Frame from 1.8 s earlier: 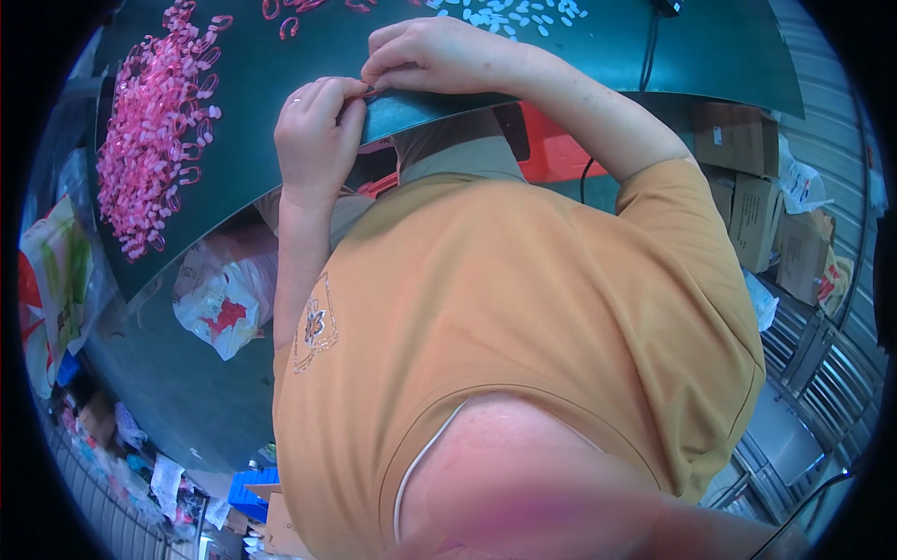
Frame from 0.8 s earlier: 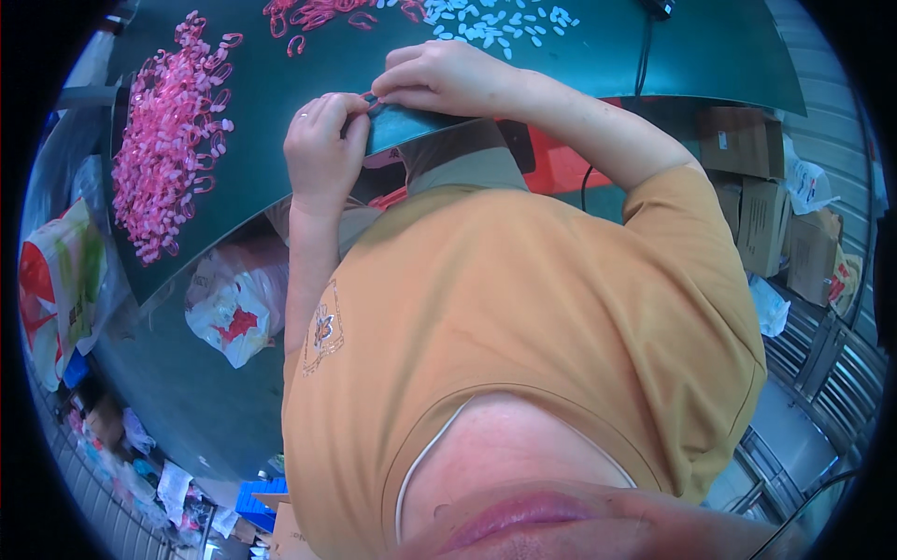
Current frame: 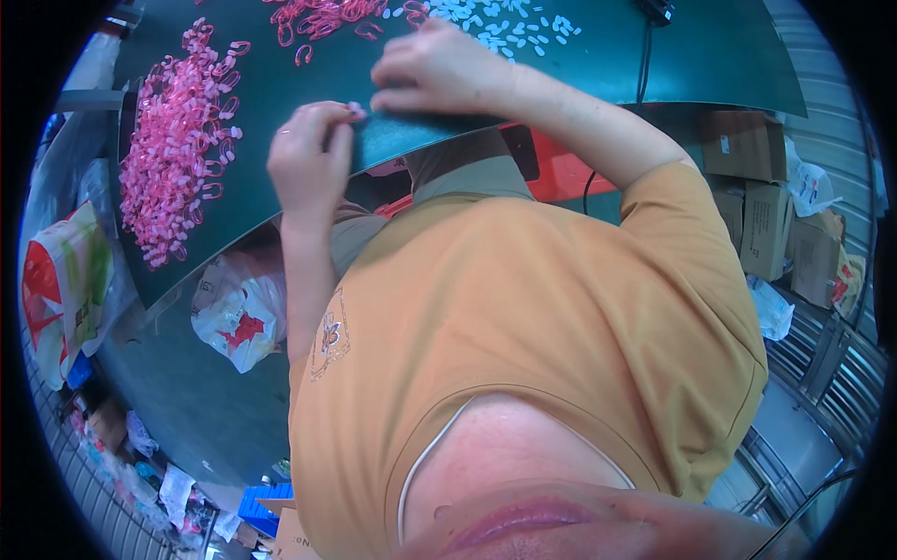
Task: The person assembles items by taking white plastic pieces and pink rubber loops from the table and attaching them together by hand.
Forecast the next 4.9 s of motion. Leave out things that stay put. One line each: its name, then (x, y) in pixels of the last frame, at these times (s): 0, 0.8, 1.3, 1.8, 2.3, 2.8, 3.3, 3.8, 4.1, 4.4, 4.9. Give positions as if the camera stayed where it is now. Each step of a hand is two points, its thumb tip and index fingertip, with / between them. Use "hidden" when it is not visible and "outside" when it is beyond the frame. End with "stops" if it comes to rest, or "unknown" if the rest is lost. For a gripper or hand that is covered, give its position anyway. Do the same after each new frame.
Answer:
pink rubber loop: (367, 29) (367, 117) (388, 124) stops
white plastic piece: hidden hidden (474, 61) (444, 56) (395, 105) (395, 107) (388, 115) stops
left hand: (339, 120)/(340, 116) (357, 121)/(359, 108) (370, 124)/(375, 113) (371, 125)/(374, 114) stops
right hand: (381, 99)/(384, 79) (383, 132)/(378, 118) (476, 67)/(477, 62) (455, 65)/(451, 59) (401, 104)/(388, 101) (400, 102)/(361, 83) (388, 106)/(343, 90) (386, 108)/(343, 93) (381, 115)/(335, 101) (388, 102)/(347, 77) (380, 108)/(333, 90)

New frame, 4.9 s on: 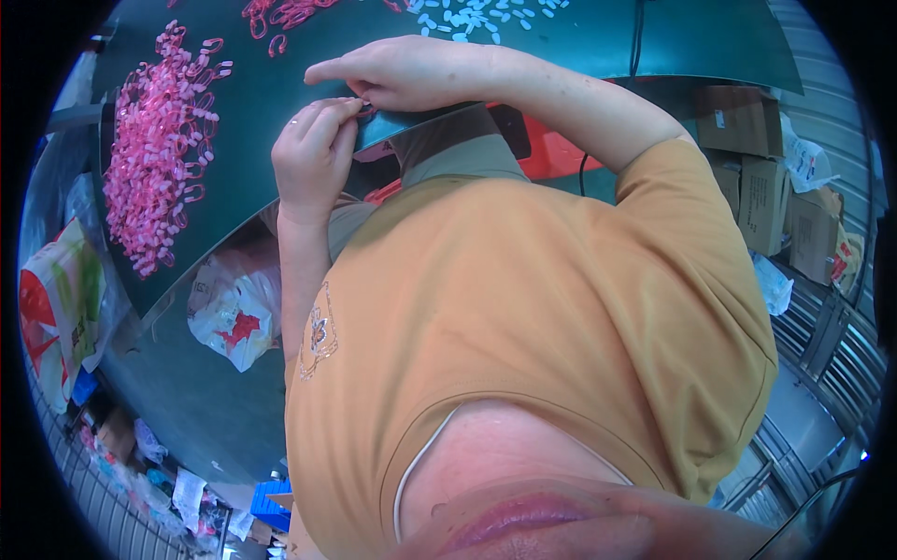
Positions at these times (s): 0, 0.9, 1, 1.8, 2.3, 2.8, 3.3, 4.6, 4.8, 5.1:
white plastic piece: hidden hidden (423, 31) (423, 32) (394, 75) (376, 94) (371, 87) (372, 103) stops
right hand: (359, 92)/(309, 77) (422, 31)/(395, 9) (436, 22)/(415, 7) (424, 34)/(397, 19) (401, 74)/(393, 67) (382, 95)/(380, 82) (377, 92)/(371, 83) (378, 120)/(376, 112) (385, 101)/(368, 91) (392, 92)/(364, 74)

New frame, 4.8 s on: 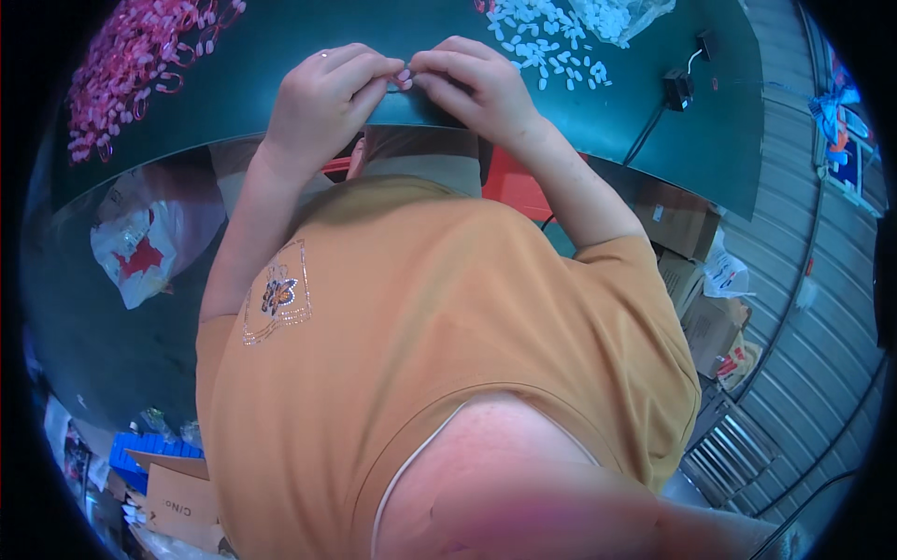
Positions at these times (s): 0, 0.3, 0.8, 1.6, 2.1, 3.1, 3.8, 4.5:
pink rubber loop: (398, 81) (403, 80) (399, 83) (394, 85) (352, 97) (329, 102) hidden hidden
white plastic piece: (404, 74) (407, 74) hidden hidden (367, 96) (333, 93) hidden hidden
white plastic piece: (406, 84) (410, 84) (405, 87) (399, 89) (369, 106) hidden hidden hidden
left hand: (384, 73)/(391, 67) (386, 73)/(394, 66) (384, 77)/(389, 69) (384, 71)/(390, 62) (338, 97)/(338, 76) (312, 109)/(336, 106) outside (403, 35)/(420, 26)
right hand: (418, 86)/(408, 68) (430, 81)/(419, 50) (421, 94)/(394, 75) (412, 96)/(390, 74) (372, 126)/(365, 96) (355, 113)/(326, 104) (464, 53)/(454, 49) (579, 28)/(523, 61)

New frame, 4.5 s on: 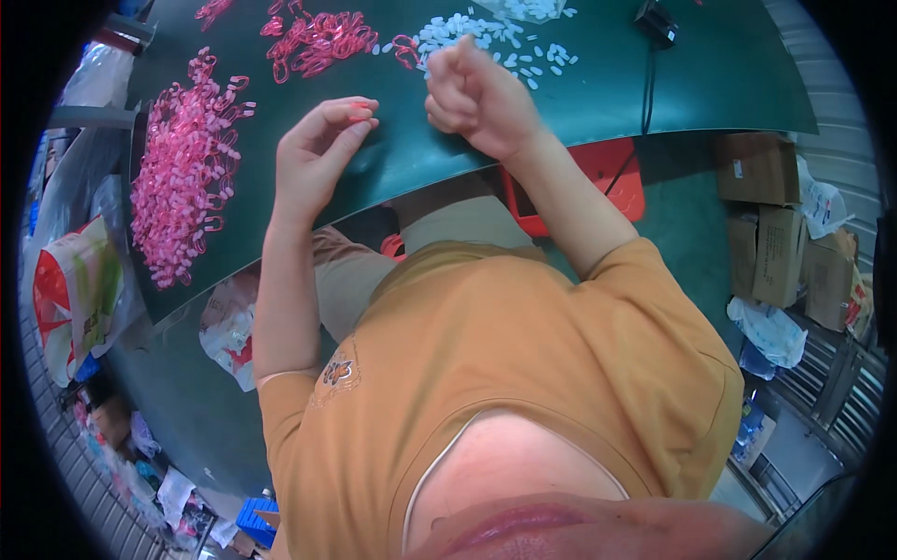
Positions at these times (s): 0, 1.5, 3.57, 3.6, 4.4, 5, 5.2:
pink rubber loop: (364, 112) (374, 126) (403, 166) stops
white plastic piece: hidden hidden (504, 98) (503, 98) (416, 150) (402, 155) (404, 151)
left hand: (358, 127)/(366, 114) (373, 139)/(377, 126) (388, 164)/(392, 156) stops
right hand: (472, 36)/(450, 98) (485, 24)/(460, 61) (512, 104)/(504, 92) (511, 102)/(503, 91) (429, 145)/(416, 140) (409, 157)/(402, 151) (415, 149)/(405, 141)

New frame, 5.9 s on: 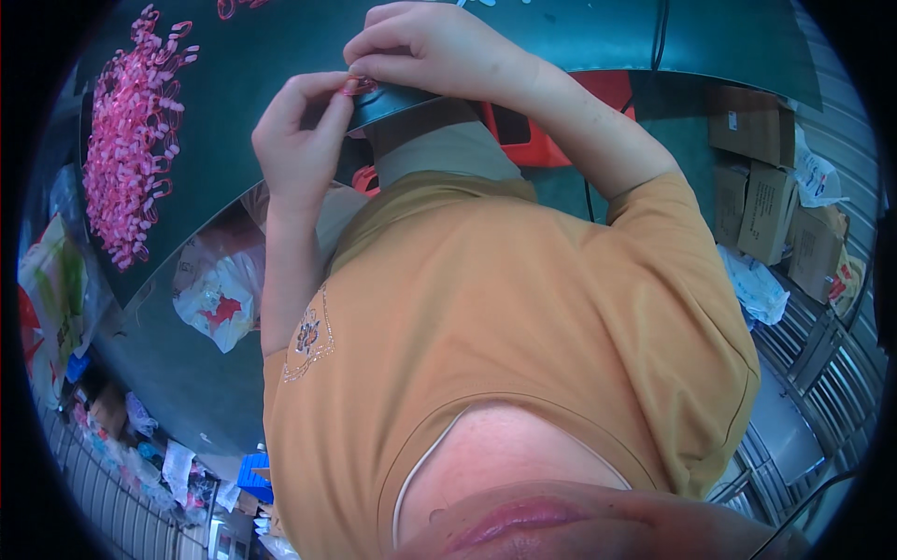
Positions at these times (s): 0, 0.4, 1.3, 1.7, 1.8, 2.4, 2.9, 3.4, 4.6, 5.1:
white plastic piece: hidden hidden hidden hidden hidden hidden (401, 8) (404, 28) (393, 46) (369, 82)
right hand: (359, 70)/(350, 64) (368, 77)/(361, 72) (369, 75)/(370, 70) (377, 76)/(380, 73) (387, 74)/(386, 71) outside (413, 4)/outside (412, 23)/(404, 18) (398, 47)/(394, 40) (386, 84)/(373, 75)

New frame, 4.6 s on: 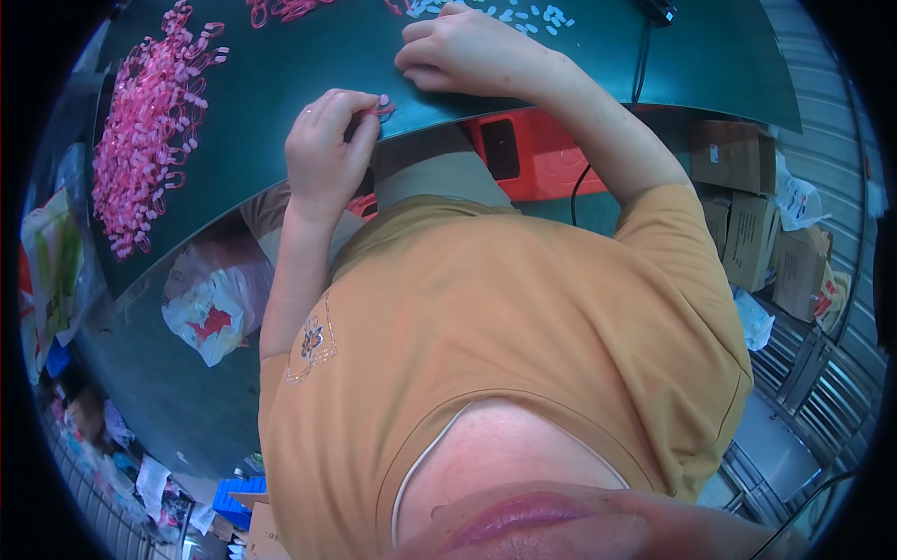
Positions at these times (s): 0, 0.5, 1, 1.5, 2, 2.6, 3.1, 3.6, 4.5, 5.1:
pink rubber loop: (384, 108) (380, 109) (389, 106) (387, 111) (384, 109) (385, 100) (386, 105) (319, 91) hidden hidden
pink rubber loop: hidden hidden hidden hidden hidden hidden hidden outside (373, 26) (378, 111)
white plastic piece: (384, 99) (385, 99) (386, 99) hidden hidden hidden hidden (319, 87) hidden hidden
white plastic piece: (405, 74) (382, 105) (391, 101) hidden hidden (390, 100) (358, 95) (326, 92) hidden hidden
left hand: (370, 111)/(371, 103) (369, 110)/(370, 97) (371, 111)/(374, 106) (373, 112)/(376, 106) (374, 107)/(377, 100) (373, 100)/(379, 92) (373, 103)/(378, 97) (302, 96)/(306, 85) (323, 57)/(328, 29) (367, 110)/(376, 93)
right hand: (409, 75)/(406, 69) (398, 107)/(386, 98) (405, 97)/(394, 91) (403, 107)/(390, 100) (409, 117)/(392, 109) (405, 100)/(392, 93) (407, 104)/(396, 101) (418, 47)/(410, 33) (394, 8)/(377, 31) (431, 97)/(420, 98)

